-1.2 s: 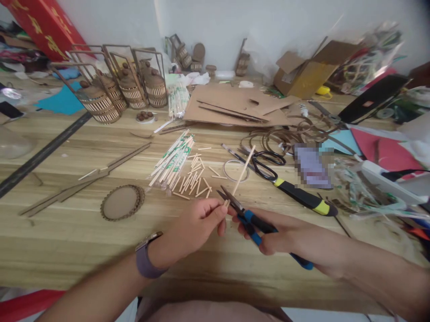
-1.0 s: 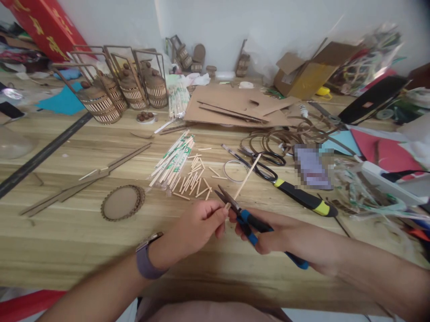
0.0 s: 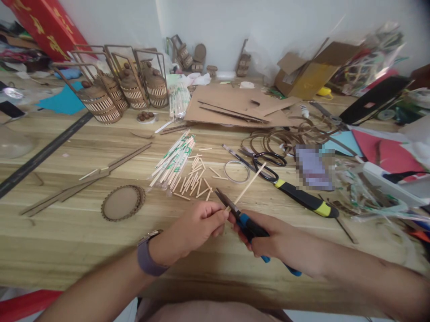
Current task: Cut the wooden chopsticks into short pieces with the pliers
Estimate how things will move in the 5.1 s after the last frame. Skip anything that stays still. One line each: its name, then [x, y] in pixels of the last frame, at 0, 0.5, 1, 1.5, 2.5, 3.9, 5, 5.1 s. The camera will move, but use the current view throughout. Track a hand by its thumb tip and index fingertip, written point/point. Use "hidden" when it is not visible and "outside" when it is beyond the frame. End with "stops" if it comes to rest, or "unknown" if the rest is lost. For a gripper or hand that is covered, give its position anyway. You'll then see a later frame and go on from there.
blue and black pliers: [247, 225] [248, 214] [240, 193] [233, 199] [242, 199] [235, 214] [252, 231] [252, 231]
wooden chopstick: [246, 189] [224, 157] [245, 181] [249, 190] [244, 188] [222, 184] [239, 206] [239, 206]
left hand: [232, 210]/[234, 224] [212, 187]/[217, 199] [215, 207]/[216, 217] [214, 207]/[214, 214] [228, 202]/[230, 217] [225, 203]/[227, 210] [240, 215]/[238, 234] [241, 216]/[239, 235]
right hand: [255, 250]/[241, 236] [243, 232]/[236, 225] [234, 194]/[229, 189] [227, 200]/[233, 200] [230, 201]/[219, 185] [219, 226]/[222, 201] [245, 244]/[238, 242] [245, 243]/[238, 241]

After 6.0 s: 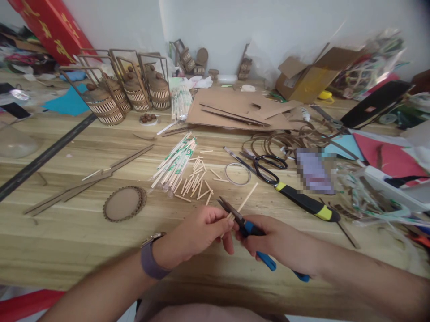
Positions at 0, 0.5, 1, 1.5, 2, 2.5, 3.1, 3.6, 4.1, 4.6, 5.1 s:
blue and black pliers: [253, 233] [250, 230] [250, 230] [248, 225] [246, 198] [237, 203] [252, 202] [240, 214] [246, 213] [231, 211] [248, 218]
wooden chopstick: [241, 208] [239, 205] [239, 207] [240, 204] [230, 196] [227, 206] [235, 211] [231, 211] [227, 212] [225, 202] [224, 193]
bunch of short chopstick pieces: [228, 219] [227, 215] [228, 216] [227, 213] [220, 203] [219, 202] [219, 200] [221, 206] [223, 212] [220, 206] [217, 200]
left hand: [240, 219]/[239, 236] [237, 214]/[235, 230] [237, 213]/[237, 229] [235, 212]/[234, 228] [223, 203]/[220, 217] [216, 212]/[213, 220] [224, 196]/[223, 216] [231, 213]/[230, 234] [235, 215]/[233, 230] [233, 207]/[232, 216] [229, 201]/[229, 213]
right hand: [247, 250]/[241, 243] [243, 244]/[240, 239] [247, 246]/[239, 237] [234, 231]/[234, 234] [238, 199]/[236, 191] [232, 206]/[236, 207] [239, 207]/[238, 203] [235, 221]/[224, 202] [233, 214]/[226, 196] [221, 219]/[221, 192] [232, 228]/[233, 218]

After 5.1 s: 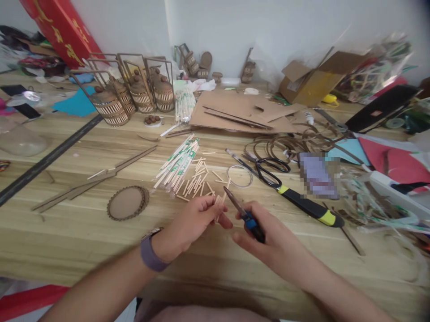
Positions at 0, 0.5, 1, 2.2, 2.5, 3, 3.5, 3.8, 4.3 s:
blue and black pliers: [249, 221] [262, 235] [254, 232] [251, 230] [250, 231] [249, 223] [243, 201] [241, 205] [236, 206]
wooden chopstick: [225, 195] [234, 204] [236, 215] [237, 213] [237, 214] [235, 201] [230, 206] [229, 208] [226, 208]
bunch of short chopstick pieces: [218, 202] [225, 213] [228, 219] [228, 216] [229, 217] [224, 208] hidden hidden hidden
left hand: [230, 203]/[230, 215] [235, 212]/[236, 222] [240, 217]/[237, 234] [240, 215]/[238, 232] [239, 215]/[237, 233] [232, 205]/[228, 225] [221, 210]/[220, 219] [216, 211]/[216, 217] [210, 216]/[213, 222]
right hand: [233, 230]/[234, 221] [251, 243]/[249, 240] [244, 243]/[236, 235] [240, 242]/[237, 241] [243, 242]/[239, 236] [241, 234]/[236, 227] [236, 206]/[236, 200] [234, 207]/[240, 207] [231, 206]/[238, 210]

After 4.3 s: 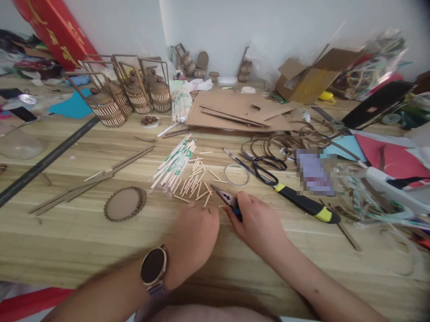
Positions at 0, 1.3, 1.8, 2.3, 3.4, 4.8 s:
blue and black pliers: [233, 205] [231, 208] [242, 202] [255, 198] [259, 196] [259, 199]
bunch of short chopstick pieces: hidden [215, 207] [217, 205] [209, 193] hidden hidden
left hand: [207, 215]/[211, 221] [230, 201]/[227, 210] [227, 197]/[225, 215] [208, 186]/[214, 181] [171, 169]/[173, 172] [165, 165]/[169, 169]
right hand: [228, 205]/[235, 208] [215, 222]/[219, 197] [219, 213]/[225, 187] [242, 196]/[240, 194] [244, 196]/[254, 208] [244, 198]/[248, 205]

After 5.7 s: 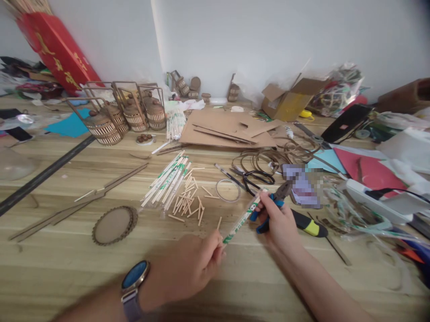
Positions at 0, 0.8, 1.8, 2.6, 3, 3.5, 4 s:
blue and black pliers: [273, 204] [232, 238] [327, 203] [251, 211] [234, 212] [221, 231] [233, 223]
wooden chopstick: [242, 221] [210, 229] [219, 240] [238, 201] [224, 203] [203, 195] [181, 180]
wooden chopstick: [242, 221] [210, 229] [222, 242] [217, 217] stops
clear chopstick wrapper with green print: [242, 221] [227, 252] [314, 188] hidden hidden hidden hidden
left hand: [219, 249]/[213, 259] [201, 202]/[183, 212] [202, 200]/[192, 210] [211, 212]/[213, 225] [228, 235]/[227, 244] [217, 227]/[217, 224] [200, 202]/[202, 210]
right hand: [259, 190]/[261, 203] [214, 241]/[225, 253] [306, 204]/[316, 213] [231, 209]/[235, 213] [213, 216]/[222, 217] [214, 236]/[209, 220] [212, 231]/[222, 229]

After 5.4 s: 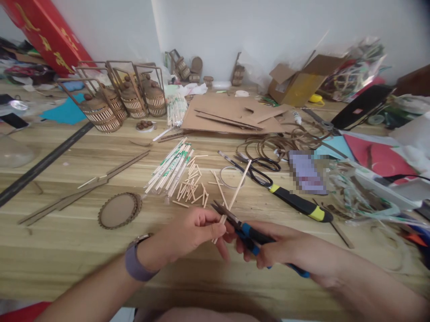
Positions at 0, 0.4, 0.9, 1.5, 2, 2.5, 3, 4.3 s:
blue and black pliers: [250, 235] [246, 235] [246, 236] [244, 234] [245, 231] [243, 231] [241, 229] [238, 197]
wooden chopstick: [234, 199] [235, 202] [236, 203] [239, 202] [238, 200] [236, 201] [237, 199] [247, 193]
left hand: [231, 226]/[235, 239] [237, 231]/[237, 247] [236, 233]/[235, 249] [235, 229]/[233, 246] [234, 220]/[231, 236] [232, 218]/[231, 236] [232, 217]/[231, 234] [213, 210]/[212, 223]
right hand: [264, 264]/[238, 245] [258, 267]/[232, 248] [259, 265]/[236, 250] [251, 259]/[238, 248] [255, 261]/[229, 238] [248, 256]/[229, 238] [247, 251]/[239, 242] [231, 200]/[233, 202]

